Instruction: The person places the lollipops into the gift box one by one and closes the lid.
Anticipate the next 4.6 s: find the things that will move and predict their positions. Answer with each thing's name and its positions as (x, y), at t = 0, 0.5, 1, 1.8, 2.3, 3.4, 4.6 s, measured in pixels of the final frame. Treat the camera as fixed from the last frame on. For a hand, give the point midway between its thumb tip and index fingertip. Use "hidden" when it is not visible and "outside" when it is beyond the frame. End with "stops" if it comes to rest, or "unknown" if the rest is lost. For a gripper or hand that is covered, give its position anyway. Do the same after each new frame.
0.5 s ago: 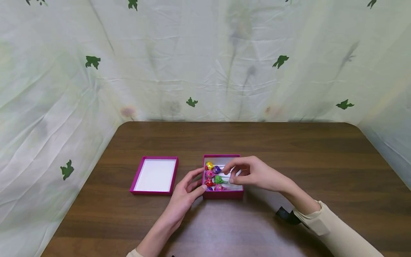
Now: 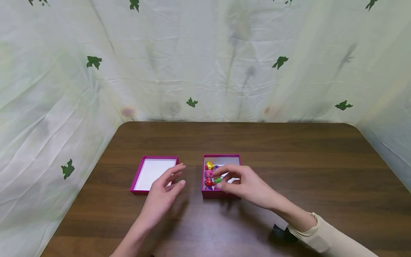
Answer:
magenta gift box lid: (155, 174) (155, 174) (155, 175) (154, 175) (152, 178) (156, 179) (218, 156)
left hand: (180, 173) (133, 167) (124, 172) (131, 176) (127, 177) (127, 175) (191, 159)
right hand: (208, 181) (175, 184) (162, 182) (162, 181) (160, 182) (174, 180) (237, 151)

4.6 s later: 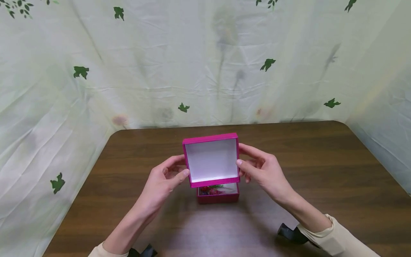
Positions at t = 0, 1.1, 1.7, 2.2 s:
magenta gift box lid: (212, 160) (216, 168) (217, 172) hidden
left hand: (184, 164) (190, 166) (191, 172) unknown
right hand: (229, 154) (231, 164) (229, 168) unknown

